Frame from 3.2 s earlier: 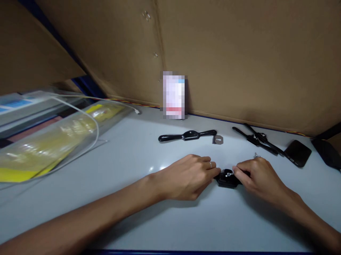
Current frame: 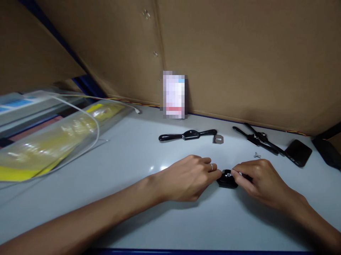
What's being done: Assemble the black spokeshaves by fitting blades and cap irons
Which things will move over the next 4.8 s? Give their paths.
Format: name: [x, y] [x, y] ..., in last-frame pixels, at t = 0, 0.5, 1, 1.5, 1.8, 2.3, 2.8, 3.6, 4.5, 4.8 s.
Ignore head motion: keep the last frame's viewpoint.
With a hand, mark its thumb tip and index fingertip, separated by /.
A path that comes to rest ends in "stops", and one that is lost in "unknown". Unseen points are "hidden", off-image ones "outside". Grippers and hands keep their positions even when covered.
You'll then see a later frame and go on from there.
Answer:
black spokeshave: [228, 180] [223, 180] [227, 180] [228, 180] [227, 180] [227, 176] [235, 176] [247, 142] [251, 140] [251, 140]
black spokeshave: [191, 135] [191, 135] [191, 135] [191, 135] [191, 135] [191, 135] [191, 135] [193, 135] [197, 143] [212, 161]
left hand: [205, 179]/[209, 181] [204, 180]/[208, 183] [204, 179]/[208, 182] [204, 179]/[210, 182] [203, 180]/[209, 182] [202, 174]/[207, 180] [209, 170]/[210, 173] [205, 145]/[212, 131] [191, 146]/[192, 147] [205, 162]/[211, 154]
right hand: [233, 171]/[245, 185] [227, 176]/[237, 190] [235, 176]/[229, 180] [232, 176]/[228, 175] [232, 177]/[229, 175] [228, 170]/[233, 177] [236, 160]/[241, 166] [250, 150]/[248, 150] [256, 156]/[256, 157] [246, 165]/[245, 157]

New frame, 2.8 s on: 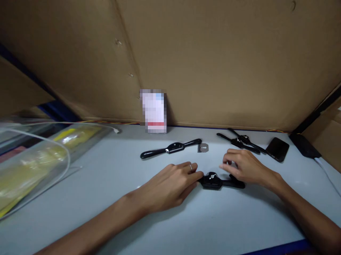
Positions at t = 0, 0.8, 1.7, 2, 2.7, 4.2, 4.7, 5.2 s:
black spokeshave: [212, 182] [224, 148] [225, 145] stops
black spokeshave: [175, 147] [177, 147] [184, 154] [201, 170] [214, 181] [215, 183] [216, 185] [216, 187]
slotted steel blade: [203, 147] [203, 147] [203, 147] [203, 147] [203, 147] [224, 159] [217, 178] [215, 183]
black cap iron: hidden [237, 172] [237, 172] [236, 172] [216, 152] hidden [233, 155] [233, 155]
left hand: [195, 180]/[197, 183] [188, 156]/[193, 142] [176, 159]/[178, 159] [191, 173]/[197, 163] [201, 187]/[206, 180] [195, 181]/[193, 188] [194, 181]/[193, 187] [195, 185]/[191, 190]
right hand: [221, 165]/[226, 170] [234, 153]/[233, 153] [241, 158]/[242, 159] [232, 169]/[230, 160] [221, 157]/[214, 150] [227, 162]/[228, 155] [219, 174]/[212, 175] [217, 176]/[210, 180]

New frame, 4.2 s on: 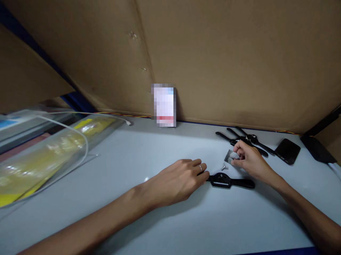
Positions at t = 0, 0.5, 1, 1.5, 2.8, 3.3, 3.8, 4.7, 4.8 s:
slotted steel blade: [231, 157] [223, 176] [221, 180] [221, 181] [221, 181] [221, 182] [217, 178] hidden hidden
black cap iron: hidden [242, 154] [242, 154] [242, 154] [235, 156] [228, 168] [221, 182] stops
left hand: [201, 177]/[199, 184] [200, 177]/[200, 182] [201, 180]/[198, 185] [202, 181]/[199, 186] stops
right hand: [234, 161]/[236, 154] [226, 171]/[219, 172] [224, 174]/[216, 177] [223, 173]/[215, 176] [236, 159]/[232, 151] [231, 168]/[233, 168] [226, 181]/[228, 185] [228, 169]/[226, 169] [229, 169]/[229, 170]

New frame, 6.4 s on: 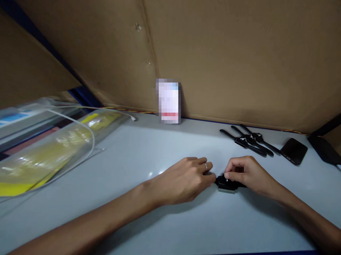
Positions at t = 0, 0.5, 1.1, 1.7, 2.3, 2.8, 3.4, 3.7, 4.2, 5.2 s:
left hand: [207, 179]/[203, 184] [206, 178]/[202, 184] [205, 178]/[203, 185] [204, 179]/[202, 185] [204, 179]/[208, 182] [208, 180]/[209, 182] [209, 181]/[210, 181] [206, 179]/[207, 183] stops
right hand: [225, 175]/[227, 180] [226, 169]/[225, 172] [228, 174]/[234, 189] [226, 174]/[243, 191] [230, 167]/[247, 182] [228, 169]/[243, 185] [226, 169]/[239, 184] [230, 167]/[244, 179] [230, 169]/[245, 184] [232, 170]/[248, 183]

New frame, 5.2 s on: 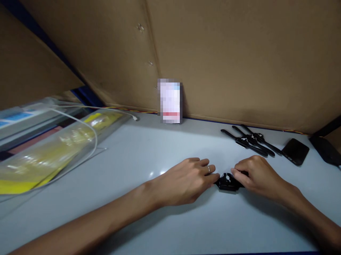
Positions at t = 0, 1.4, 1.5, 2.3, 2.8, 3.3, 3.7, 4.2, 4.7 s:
black spokeshave: [229, 183] [228, 184] [228, 184] [224, 176] [205, 145] [206, 144] [204, 138] [206, 133] [206, 133]
black spokeshave: [258, 137] [258, 137] [258, 137] [258, 137] [259, 138] [263, 141] [259, 134] [224, 173] [226, 175]
black cap iron: [228, 181] [228, 182] [227, 182] [224, 174] [204, 143] [206, 143] [204, 137] [206, 132] [206, 132]
silver thumb screw: [228, 177] [228, 177] [228, 177] [223, 171] [204, 142] [205, 141] [203, 135] [205, 130] [205, 130]
left hand: [208, 180]/[208, 183] [209, 182]/[210, 183] [209, 182]/[209, 183] [208, 176]/[209, 176] [195, 151]/[196, 146] [193, 157]/[200, 144] [193, 147]/[193, 140] [210, 165]/[209, 166] [209, 176]/[211, 176]
right hand: [234, 170]/[249, 183] [230, 180]/[226, 178] [229, 179]/[226, 178] [233, 161]/[234, 166] [273, 149]/[268, 146] [269, 149]/[273, 149] [266, 144]/[272, 144] [244, 177]/[246, 178] [244, 176]/[243, 176]

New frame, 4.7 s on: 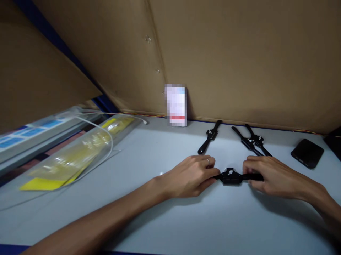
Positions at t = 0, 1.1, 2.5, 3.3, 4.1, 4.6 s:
left hand: [215, 178]/[217, 177] [220, 193]/[222, 189] [217, 185]/[219, 184] stops
right hand: [251, 179]/[250, 179] [236, 177]/[242, 182] [242, 173]/[236, 180] [244, 174]/[236, 180] [245, 174]/[236, 181] [244, 171]/[237, 178]

